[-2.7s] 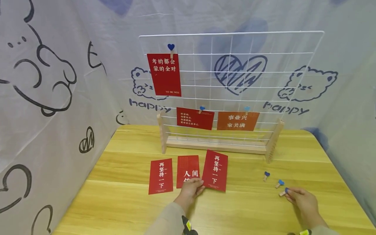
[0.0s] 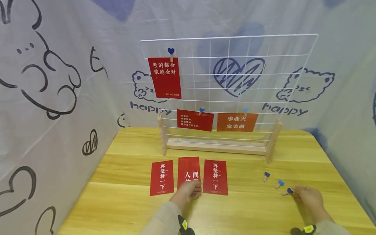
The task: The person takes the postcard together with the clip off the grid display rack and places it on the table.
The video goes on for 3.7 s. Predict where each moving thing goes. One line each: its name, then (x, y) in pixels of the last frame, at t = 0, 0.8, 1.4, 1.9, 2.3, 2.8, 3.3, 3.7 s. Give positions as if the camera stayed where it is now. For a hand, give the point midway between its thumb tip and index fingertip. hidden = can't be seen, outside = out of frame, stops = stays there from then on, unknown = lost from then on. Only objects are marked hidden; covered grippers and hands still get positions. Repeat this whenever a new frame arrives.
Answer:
left hand: (200, 180) (190, 166) (176, 146) (167, 129) (162, 120) (161, 111) (159, 104) (156, 100)
right hand: (287, 184) (266, 163) (237, 134) (225, 115) (216, 105) (202, 90) (187, 70) (178, 56)

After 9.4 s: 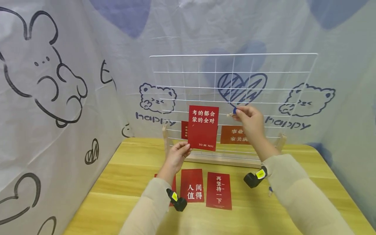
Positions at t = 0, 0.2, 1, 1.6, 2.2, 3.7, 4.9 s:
red TO BE NO.1 postcard: (203, 128) (206, 132) (220, 151) (226, 164) (234, 175) (248, 191) (249, 193)
dark blue heart clip: (233, 113) (238, 119) (256, 142) (266, 163) (275, 183) (296, 212) (293, 218)
left hand: (188, 143) (190, 147) (203, 164) (209, 174) (217, 184) (232, 195) (234, 198)
right hand: (232, 110) (237, 116) (257, 140) (267, 160) (274, 178) (291, 205) (288, 213)

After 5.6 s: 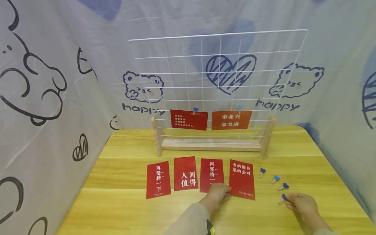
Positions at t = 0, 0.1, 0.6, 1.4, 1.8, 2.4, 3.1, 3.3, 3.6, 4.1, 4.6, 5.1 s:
left hand: (227, 184) (227, 184) (226, 182) (210, 171) (195, 165) (179, 156) (168, 136) (168, 132) (169, 125) stops
right hand: (279, 194) (280, 194) (284, 188) (263, 173) (245, 166) (222, 145) (206, 118) (201, 113) (195, 108) stops

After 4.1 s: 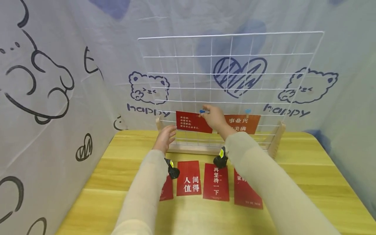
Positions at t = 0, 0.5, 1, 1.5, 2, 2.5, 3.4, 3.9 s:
red landscape postcard with small text: (194, 122) (194, 122) (193, 123) (190, 123) (188, 126) (190, 127) (193, 143) (191, 155)
bright blue heart clip: (201, 113) (201, 113) (201, 114) (201, 114) (203, 113) (207, 114) (224, 133) (230, 147)
left hand: (174, 126) (177, 127) (175, 128) (173, 126) (169, 130) (171, 132) (174, 149) (172, 161)
right hand: (200, 110) (200, 110) (200, 111) (201, 111) (203, 111) (208, 112) (224, 131) (231, 145)

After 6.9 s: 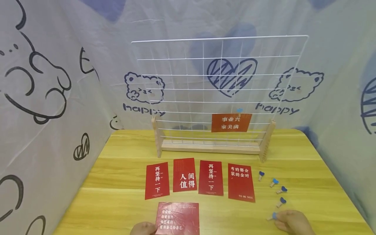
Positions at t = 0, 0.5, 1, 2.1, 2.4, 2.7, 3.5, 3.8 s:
right hand: (268, 211) (269, 210) (273, 210) (258, 173) (256, 162) (254, 153) (244, 124) (242, 116)

